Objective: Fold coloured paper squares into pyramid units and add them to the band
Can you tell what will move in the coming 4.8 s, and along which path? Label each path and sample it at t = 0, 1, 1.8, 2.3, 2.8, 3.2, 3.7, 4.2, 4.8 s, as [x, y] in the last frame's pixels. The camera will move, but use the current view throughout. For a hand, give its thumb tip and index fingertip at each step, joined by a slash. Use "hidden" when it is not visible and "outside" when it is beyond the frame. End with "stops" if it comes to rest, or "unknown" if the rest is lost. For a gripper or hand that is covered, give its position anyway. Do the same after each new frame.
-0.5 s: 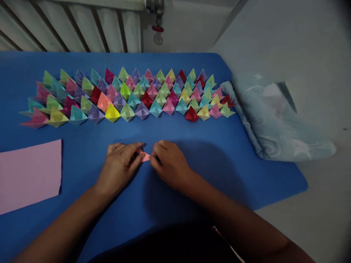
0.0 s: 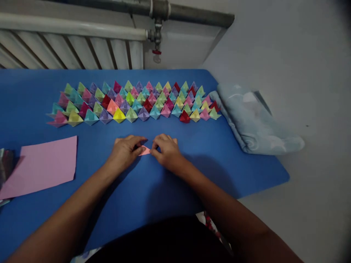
left hand: [143, 147]/[147, 140] [132, 160]/[141, 154] [140, 158]/[146, 156] [137, 156]/[145, 155] [139, 156]/[144, 156] [145, 153]/[146, 150] [143, 151]/[144, 148] [143, 151]/[145, 149] [145, 152]/[148, 150]
right hand: [151, 148]/[153, 150] [143, 150]/[143, 151] [150, 150]/[148, 148] [149, 150]/[149, 148] [157, 150]/[156, 149] [153, 147]/[155, 146] [150, 148]/[152, 147] [143, 150]/[143, 149] [145, 150]/[143, 153]

